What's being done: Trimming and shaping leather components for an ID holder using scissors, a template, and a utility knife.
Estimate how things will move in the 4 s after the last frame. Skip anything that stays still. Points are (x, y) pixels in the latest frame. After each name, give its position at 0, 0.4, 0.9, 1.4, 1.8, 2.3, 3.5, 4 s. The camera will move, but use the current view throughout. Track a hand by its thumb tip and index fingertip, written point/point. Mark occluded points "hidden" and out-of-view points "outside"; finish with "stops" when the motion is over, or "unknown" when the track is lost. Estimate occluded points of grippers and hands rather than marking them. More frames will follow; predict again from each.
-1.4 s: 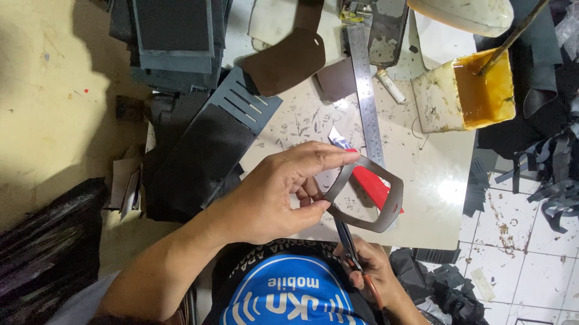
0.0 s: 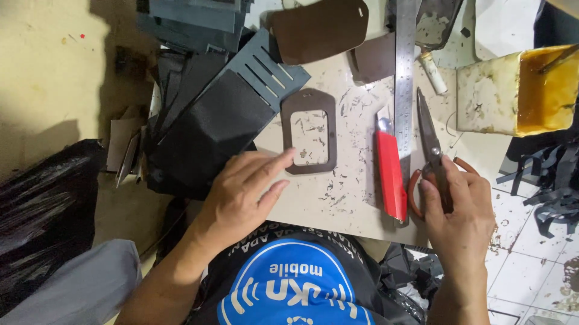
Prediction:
brown leather ID holder frame with window: (308, 132) (308, 132) (307, 144) (321, 153) (325, 164) (331, 158) (320, 146) (320, 146)
left hand: (286, 184)/(290, 151) (299, 195)/(311, 179) (294, 183)/(284, 162) (287, 182)/(281, 148) (303, 166)/(297, 132) (305, 157)/(311, 142) (286, 178)/(283, 163) (297, 182)/(288, 162)
right hand: (428, 183)/(446, 157) (367, 186)/(378, 160) (316, 212)/(323, 181) (326, 204)/(334, 184) (339, 200)/(343, 183) (360, 189)/(367, 161) (340, 211)/(339, 199) (338, 206)/(340, 194)

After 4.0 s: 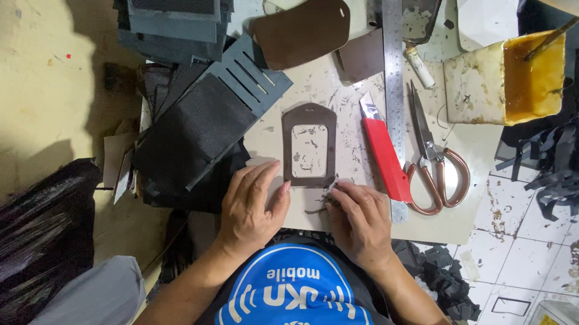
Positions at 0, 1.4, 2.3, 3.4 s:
left hand: (288, 183)/(278, 164) (277, 181)/(274, 163) (279, 179)/(276, 162) (321, 180)/(290, 100)
right hand: (331, 203)/(333, 192) (327, 205)/(330, 192) (329, 203)/(332, 191) (358, 217)/(368, 198)

